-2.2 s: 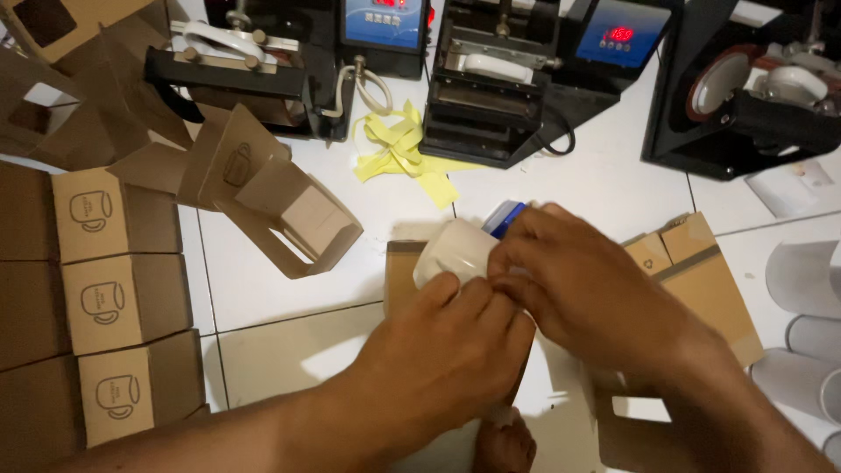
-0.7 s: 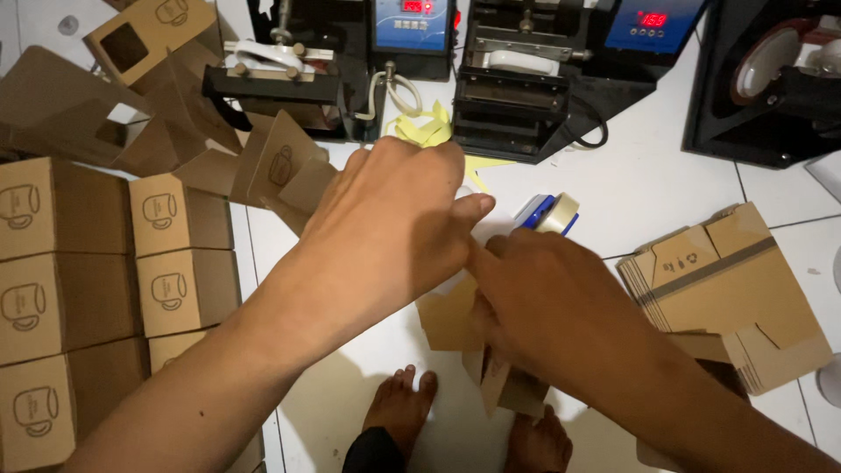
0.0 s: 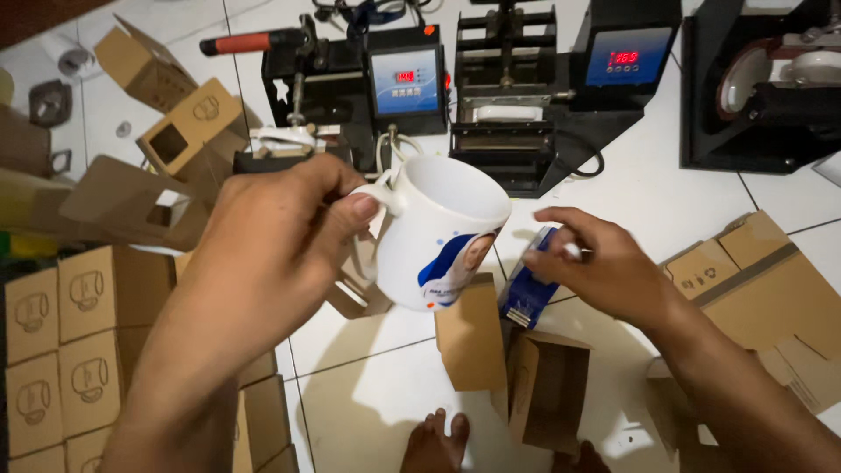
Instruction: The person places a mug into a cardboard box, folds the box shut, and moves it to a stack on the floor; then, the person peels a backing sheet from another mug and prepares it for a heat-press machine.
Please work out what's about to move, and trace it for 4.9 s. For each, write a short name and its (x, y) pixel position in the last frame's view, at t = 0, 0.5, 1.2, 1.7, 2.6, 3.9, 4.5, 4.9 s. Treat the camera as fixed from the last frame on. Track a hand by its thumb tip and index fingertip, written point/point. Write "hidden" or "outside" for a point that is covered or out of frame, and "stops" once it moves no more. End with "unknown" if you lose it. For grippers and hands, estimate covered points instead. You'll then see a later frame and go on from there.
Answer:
white mug with blue portrait print: (442, 234) (378, 263) (367, 340) (423, 323) (582, 327) (486, 395) (473, 362) (468, 357)
brown cardboard mug box with logo lid: (545, 390) (545, 390) (545, 390) (545, 390) (545, 390) (503, 354) (508, 393) (502, 387)
curled used transfer paper: hidden hidden (385, 215) outside outside (512, 446) stops
left hand: (367, 208)/(340, 243) (283, 281)/(293, 286) (314, 377)/(316, 381) (354, 355)/(360, 354) (503, 377)/(506, 368) (437, 437)/(439, 431) (447, 424)/(435, 428) (458, 428)/(441, 432)
right hand: (531, 262)/(532, 230) (542, 270)/(532, 267) (414, 238)/(422, 240) (569, 460)/(575, 461) outside (524, 377)/(521, 357) (521, 439)/(529, 359) (486, 443)/(523, 368)

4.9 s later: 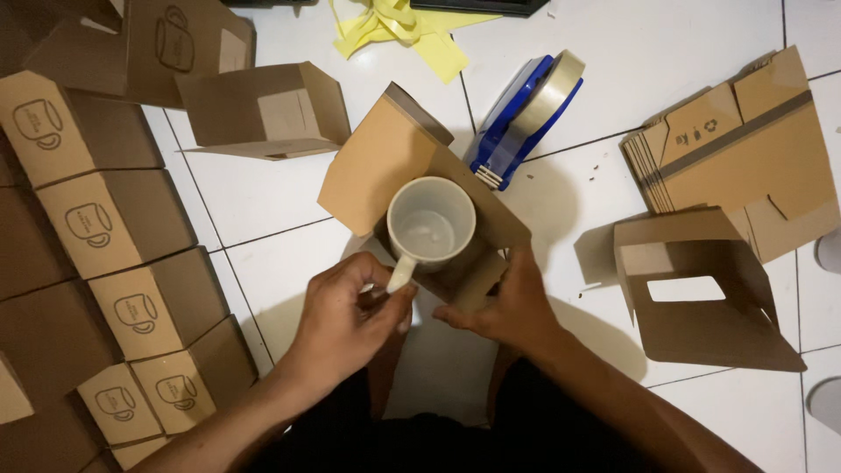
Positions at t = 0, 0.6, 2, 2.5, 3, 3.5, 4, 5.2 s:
white mug with blue portrait print: (431, 223) (424, 230) (437, 256) hidden hidden hidden hidden hidden
brown cardboard mug box with logo lid: (470, 256) (454, 266) (437, 243) (447, 256) (441, 250) stops
left hand: (419, 304)/(399, 308) (433, 300)/(416, 311) (408, 244)/(392, 202) (410, 284)/(437, 246) (433, 302)/(442, 251) (438, 297)/(450, 257) (443, 300)/(451, 257) (445, 292)/(455, 257)
right hand: (448, 314)/(495, 234) (421, 328)/(469, 253) (477, 295)/(480, 231) (471, 277)/(477, 205) (487, 304)/(492, 224) (468, 291)/(468, 256) (472, 280)/(469, 259) (484, 277)/(467, 262)

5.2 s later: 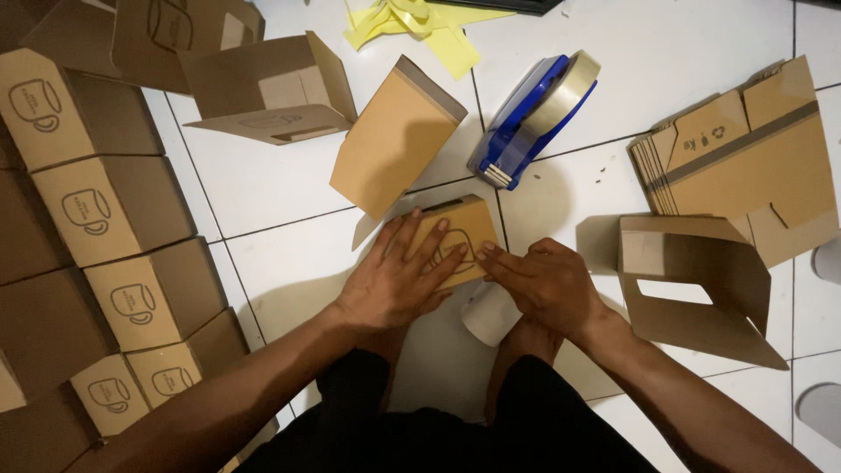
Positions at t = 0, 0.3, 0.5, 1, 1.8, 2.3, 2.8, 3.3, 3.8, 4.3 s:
brown cardboard mug box with logo lid: (452, 243) (451, 244) (452, 245) (453, 242) (459, 258) (276, 351) (105, 464) outside outside outside
left hand: (453, 291)/(467, 257) (454, 292)/(467, 259) (454, 293)/(468, 260) (456, 289)/(470, 257) (431, 311)/(468, 267) (299, 426)/(281, 363) outside/(97, 470) outside (76, 462)/outside (360, 314)/(330, 262)
right hand: (495, 277)/(479, 262) (492, 288)/(480, 268) (488, 283)/(478, 272) (499, 282)/(481, 272) (517, 298)/(540, 248) (515, 327)/(518, 266) (287, 384)/(212, 346) (273, 452)/(259, 426) (285, 441)/(266, 432) (465, 342)/(458, 311)

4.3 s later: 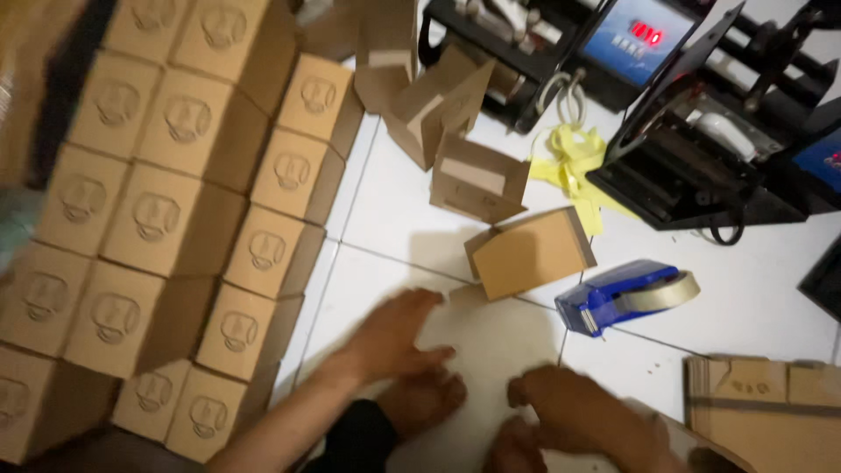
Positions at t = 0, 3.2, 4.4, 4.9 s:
open cardboard box with window: outside outside (599, 447) outside
left hand: (448, 361)/(441, 308) (533, 411)/(535, 399) (587, 450)/(639, 425) (646, 460)/(655, 472)

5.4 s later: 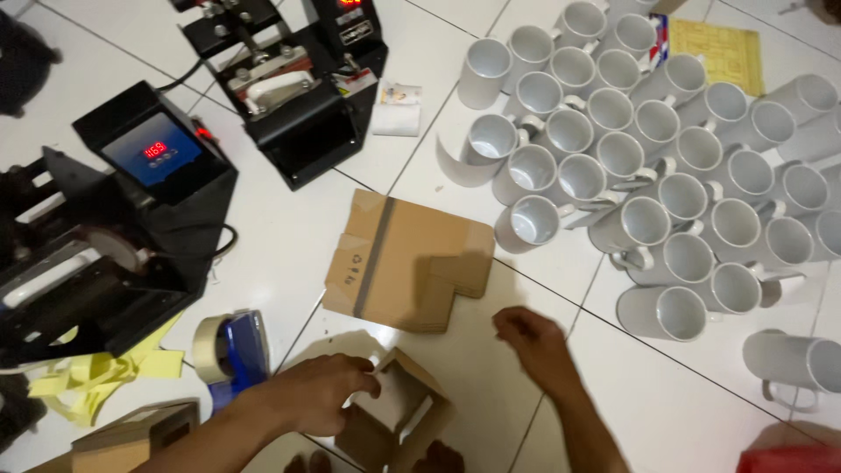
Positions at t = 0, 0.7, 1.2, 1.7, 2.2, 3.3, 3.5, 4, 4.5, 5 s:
plain white mug: (488, 141) (488, 141) (489, 133) (487, 134) (440, 127) (247, 297) (238, 300) (266, 311) (178, 321) (184, 325)
printed transfer paper sheet: (455, 159) (455, 159) (459, 143) (460, 145) (418, 139) (278, 333) (273, 337) (292, 349) (244, 376) (256, 376)
small strip of tape: hidden hidden hidden hidden hidden (285, 314) (278, 318) (300, 330) hidden hidden
left hand: (347, 421)/(378, 403) (336, 401)/(349, 383) (321, 389)/(334, 367) (317, 389)/(316, 380) (325, 370)/(334, 351) (241, 361)/(213, 265) (238, 363)/(199, 268) (206, 398)/(200, 275) (133, 438)/(213, 281) (147, 410)/(226, 281)
right hand: (502, 329)/(495, 329) (485, 190)/(491, 164) (470, 165)/(489, 155) (466, 154)/(488, 161) (429, 156)/(461, 169) (319, 348)/(338, 297) (311, 353)/(329, 302) (401, 328)/(374, 311) (283, 362)/(283, 300) (260, 342)/(244, 329)

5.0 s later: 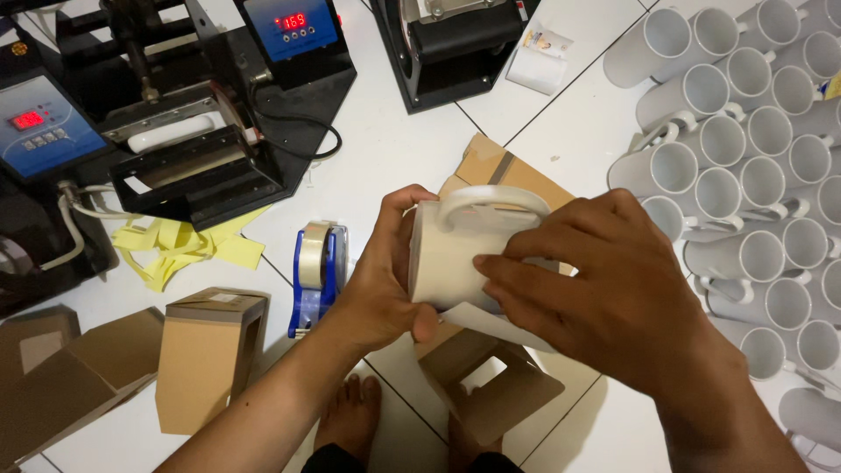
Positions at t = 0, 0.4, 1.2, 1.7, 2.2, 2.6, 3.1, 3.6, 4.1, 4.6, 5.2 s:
plain white mug: (470, 256) (471, 261) (472, 261) (463, 255) (462, 255) (457, 252) (455, 256) (451, 260) (452, 262) (438, 259) (432, 257)
printed transfer paper sheet: (489, 325) (493, 325) (496, 318) (473, 316) (466, 336) (469, 326) (460, 340) (454, 345) (461, 346) (440, 336) (433, 291)
small strip of tape: hidden hidden hidden hidden hidden hidden hidden hidden hidden (511, 281) (563, 270)
left hand: (412, 335)/(435, 208) (439, 325)/(435, 220) (472, 330)/(442, 227) (459, 313)/(428, 225) (470, 324)/(429, 222) (466, 320)/(426, 219) (469, 330)/(425, 219) (470, 336)/(428, 226) (476, 345)/(428, 228) (427, 300)/(401, 231) (393, 249)/(405, 241)
right hand: (486, 288)/(484, 272) (480, 301)/(481, 249) (505, 299)/(518, 254) (491, 284)/(503, 238) (491, 290)/(512, 250) (485, 292)/(506, 242) (483, 296)/(504, 278) (498, 275)/(498, 262) (508, 264)/(507, 268) (539, 278)/(532, 277) (572, 277)/(585, 253)

